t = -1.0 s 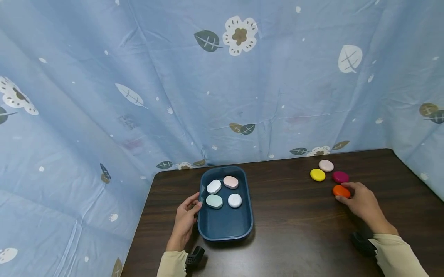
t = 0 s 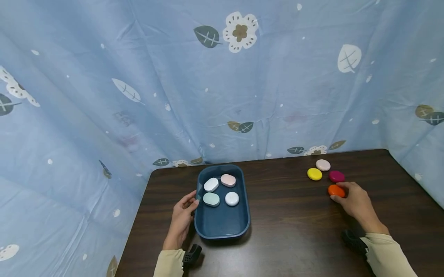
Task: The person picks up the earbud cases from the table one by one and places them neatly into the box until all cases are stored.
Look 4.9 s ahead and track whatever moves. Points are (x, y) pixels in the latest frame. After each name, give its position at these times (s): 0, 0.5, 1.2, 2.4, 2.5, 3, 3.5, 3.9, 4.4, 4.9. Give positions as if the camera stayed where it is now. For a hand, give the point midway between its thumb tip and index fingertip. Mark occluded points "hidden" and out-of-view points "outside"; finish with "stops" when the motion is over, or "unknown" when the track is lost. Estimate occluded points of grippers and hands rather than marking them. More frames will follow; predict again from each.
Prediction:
orange round earbud case: (336, 191) (321, 191) (264, 192) (227, 198) (225, 199) (216, 203) (209, 205) (209, 209) (213, 215) (213, 215)
right hand: (338, 192) (322, 192) (261, 194) (224, 202) (222, 203) (212, 207) (205, 211) (204, 213) (212, 206) (261, 189)

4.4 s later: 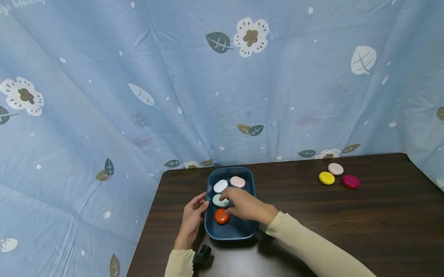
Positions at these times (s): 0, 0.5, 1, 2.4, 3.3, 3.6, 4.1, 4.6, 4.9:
magenta round earbud case: (350, 181) (350, 181) (350, 181) (352, 182) (350, 181) (350, 181) (347, 182) (326, 180) (307, 184)
right hand: (221, 208) (271, 192) (311, 190) (354, 185) (354, 183) (353, 183) (350, 184) (325, 183) (306, 188)

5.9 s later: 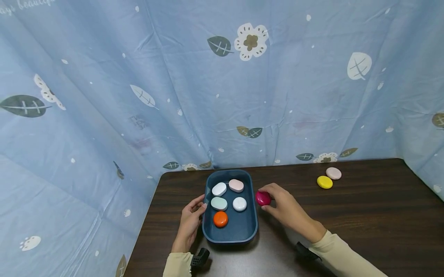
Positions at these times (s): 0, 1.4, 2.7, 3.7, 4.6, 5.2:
magenta round earbud case: (263, 199) (237, 215) (239, 219) stops
yellow round earbud case: (325, 182) (325, 182) (325, 182) (325, 181) (324, 182) (311, 183)
right hand: (260, 202) (233, 219) (305, 188) (326, 184) (324, 184) (309, 185)

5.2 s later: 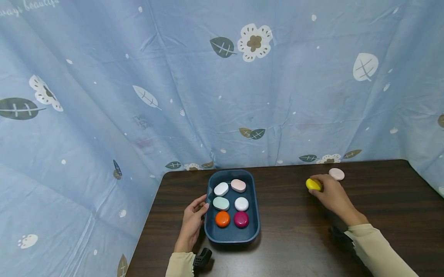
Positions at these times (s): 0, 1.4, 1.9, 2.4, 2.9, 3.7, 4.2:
yellow round earbud case: (314, 185) (251, 201) (236, 211) (229, 217) (224, 221) (224, 234) (224, 234)
right hand: (312, 187) (247, 206) (232, 215) (223, 222) (219, 227) (219, 227) (255, 207)

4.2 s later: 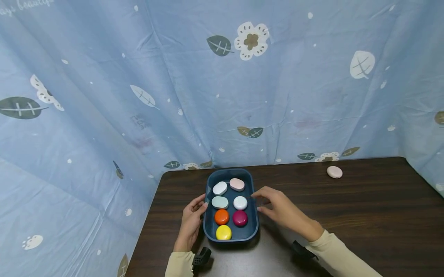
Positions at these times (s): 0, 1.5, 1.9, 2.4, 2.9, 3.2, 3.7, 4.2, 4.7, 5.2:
pale pink round earbud case: (334, 172) (335, 172) (335, 172) (331, 173) (327, 177) (317, 179) (291, 180) (271, 187) (252, 198) (242, 206)
right hand: (254, 205) (337, 175) (335, 173) (332, 174) (327, 179) (316, 180) (289, 182) (269, 190) (249, 202) (239, 212)

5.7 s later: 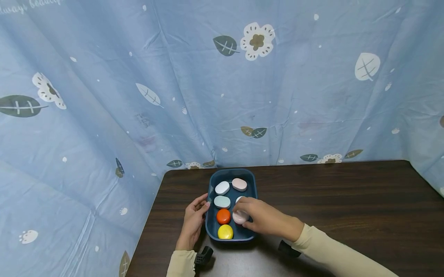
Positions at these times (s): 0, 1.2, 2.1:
pale pink round earbud case: (240, 216) (242, 232) (242, 232)
right hand: (236, 222) (235, 233) (287, 206)

